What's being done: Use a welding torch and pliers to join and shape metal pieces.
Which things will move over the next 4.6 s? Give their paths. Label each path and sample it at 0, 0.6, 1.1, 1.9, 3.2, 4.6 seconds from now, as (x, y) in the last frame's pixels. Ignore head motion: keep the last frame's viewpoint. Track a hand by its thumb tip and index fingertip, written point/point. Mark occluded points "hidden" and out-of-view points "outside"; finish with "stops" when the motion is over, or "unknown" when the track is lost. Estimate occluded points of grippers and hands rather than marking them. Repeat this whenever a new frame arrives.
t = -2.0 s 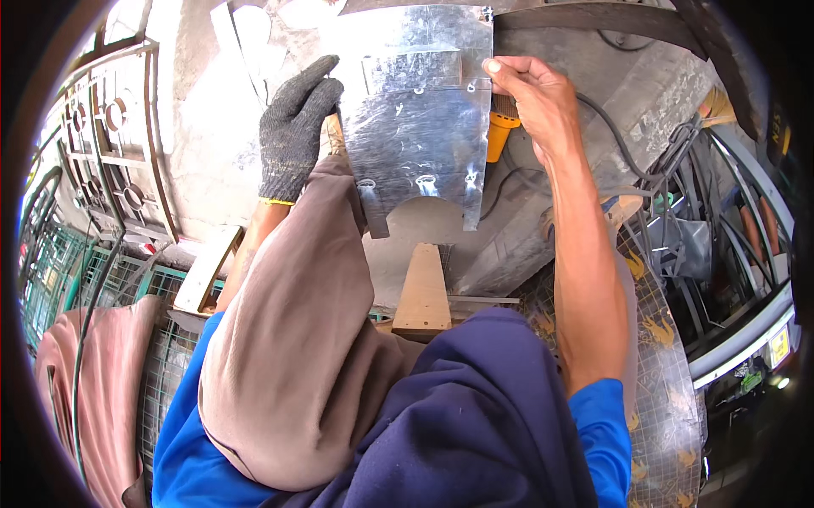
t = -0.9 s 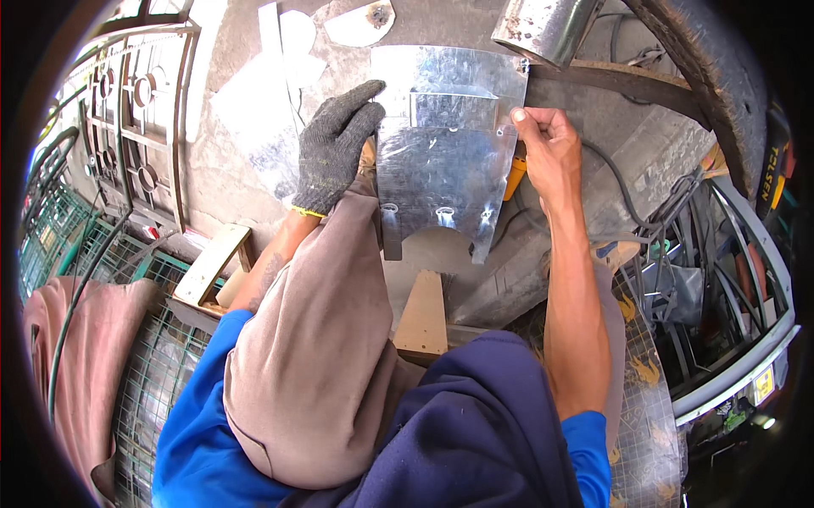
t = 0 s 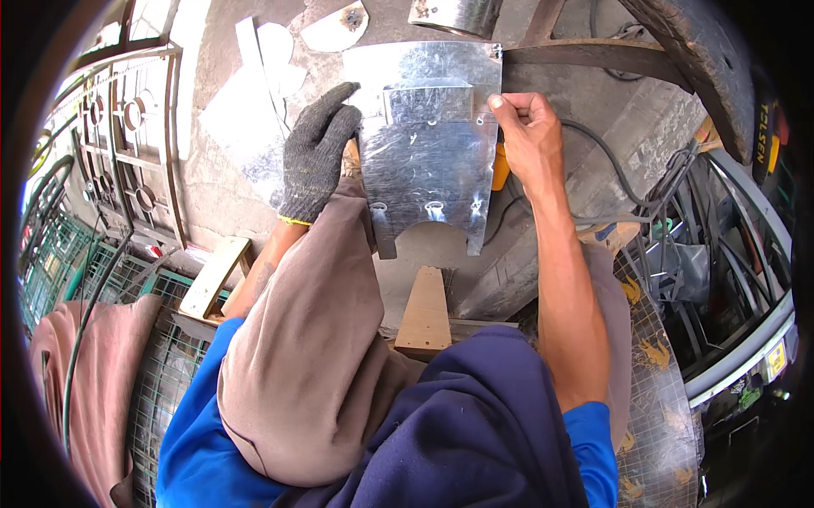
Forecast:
left hand: (354, 115)/(353, 93) (461, 143)/(464, 79) (463, 109)/(450, 87) (449, 92)/(432, 91) (452, 99)/(433, 101) (436, 71)/(417, 70)
right hand: (495, 99)/(502, 105) (493, 100)/(499, 105) (491, 99)/(497, 104) (482, 95)/(485, 99) (621, 70)/(628, 82) (604, 315)/(617, 285)

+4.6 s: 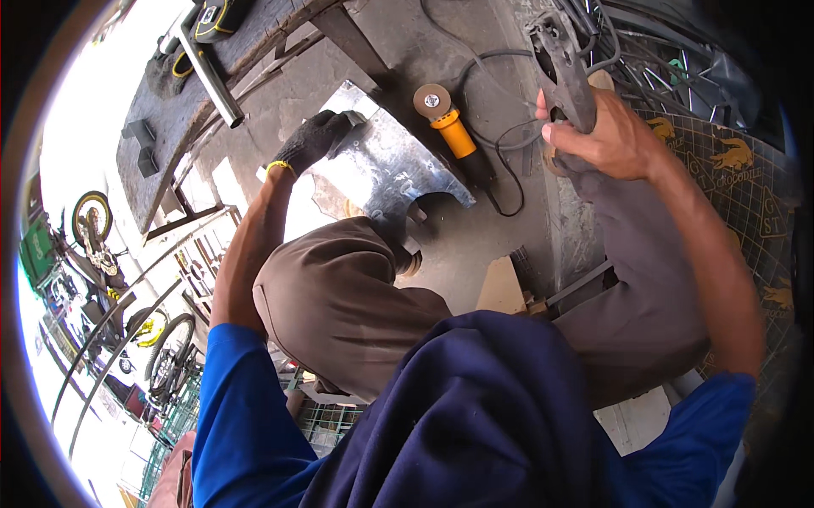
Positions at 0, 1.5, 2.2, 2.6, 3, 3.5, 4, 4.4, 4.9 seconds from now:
metal welding ground clamp: (563, 76) (489, 194) stops
black electrode holder with welding rod: (573, 2) (573, 2) (573, 2) (563, 4) (619, 39) (595, 6) outside (555, 74) (469, 104)
right hand: (549, 136)/(547, 109) (598, 159)/(600, 125) (616, 36)/(622, 34) (577, 9)/(584, 17) (629, 45)/(623, 48) (602, 2)/(586, 8) outside (561, 110)/(550, 103) (491, 127)/(488, 122)

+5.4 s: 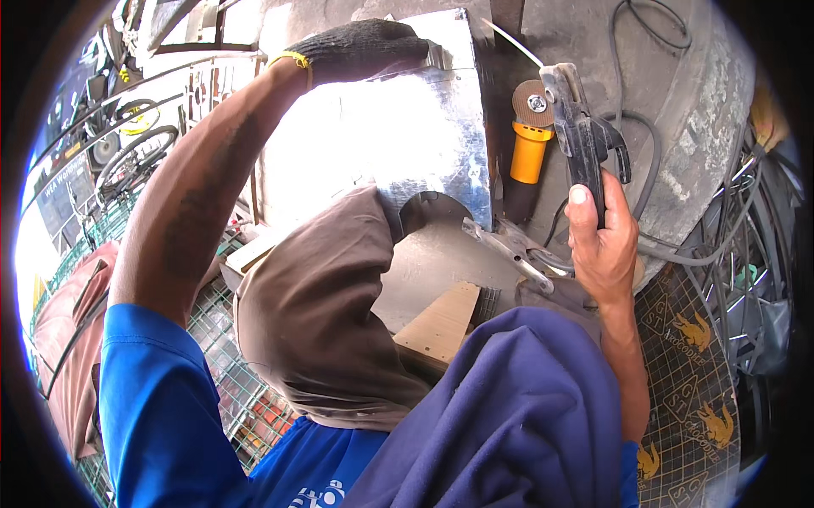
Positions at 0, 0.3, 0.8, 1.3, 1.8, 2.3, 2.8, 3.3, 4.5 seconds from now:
black electrode holder with welding rod: (576, 133) (563, 131) (556, 137) (561, 138) (544, 136) stops
right hand: (572, 189)/(575, 169) (561, 185)/(564, 167) (555, 188)/(558, 173) (555, 189)/(558, 173) (546, 185)/(551, 171) (548, 186)/(552, 169) (550, 187)/(555, 170) (546, 187)/(552, 170) (543, 187)/(551, 168)

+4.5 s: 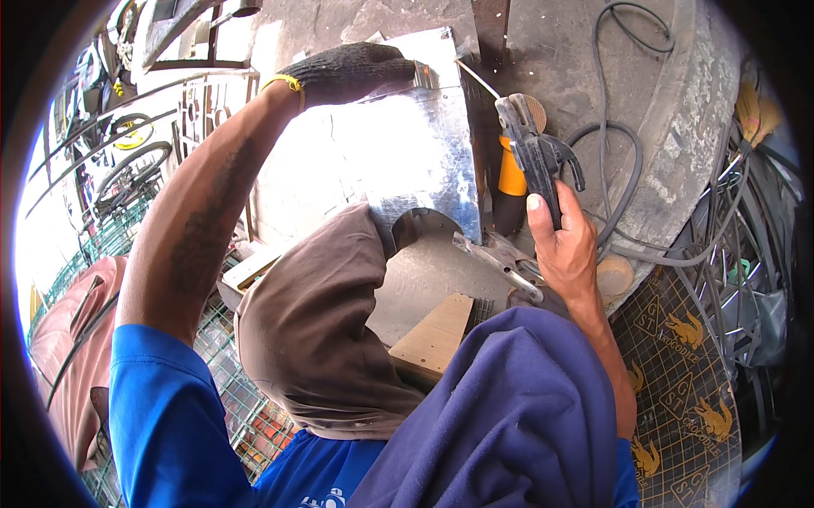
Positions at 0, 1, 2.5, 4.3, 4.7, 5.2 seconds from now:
black electrode holder with welding rod: (530, 152) (525, 158) (517, 169) (543, 148) (541, 148) (548, 147)
left hand: (399, 80)/(413, 74) (400, 86)/(407, 72) (346, 82)/(356, 74) (404, 81)/(406, 76) (399, 86)/(406, 72) (389, 91)/(407, 72)
right hand: (532, 201)/(540, 183) (526, 208)/(531, 189) (520, 214)/(539, 186) (545, 196)/(539, 192) stops

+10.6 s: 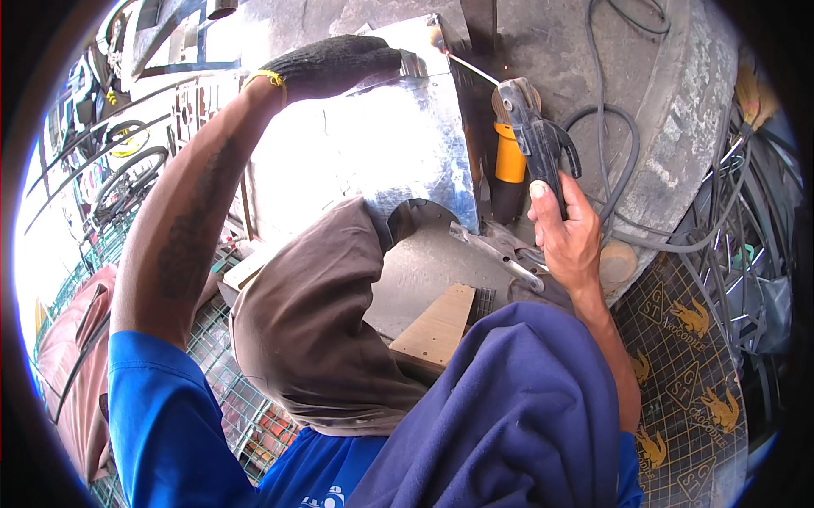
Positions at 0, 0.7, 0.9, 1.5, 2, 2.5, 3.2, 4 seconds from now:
left hand: (383, 74)/(392, 63) (378, 75)/(390, 62) (376, 75)/(391, 59) (365, 75)/(383, 62) (377, 75)/(396, 62) (380, 73)/(394, 64) (369, 73)/(387, 61) (384, 74)/(394, 63)

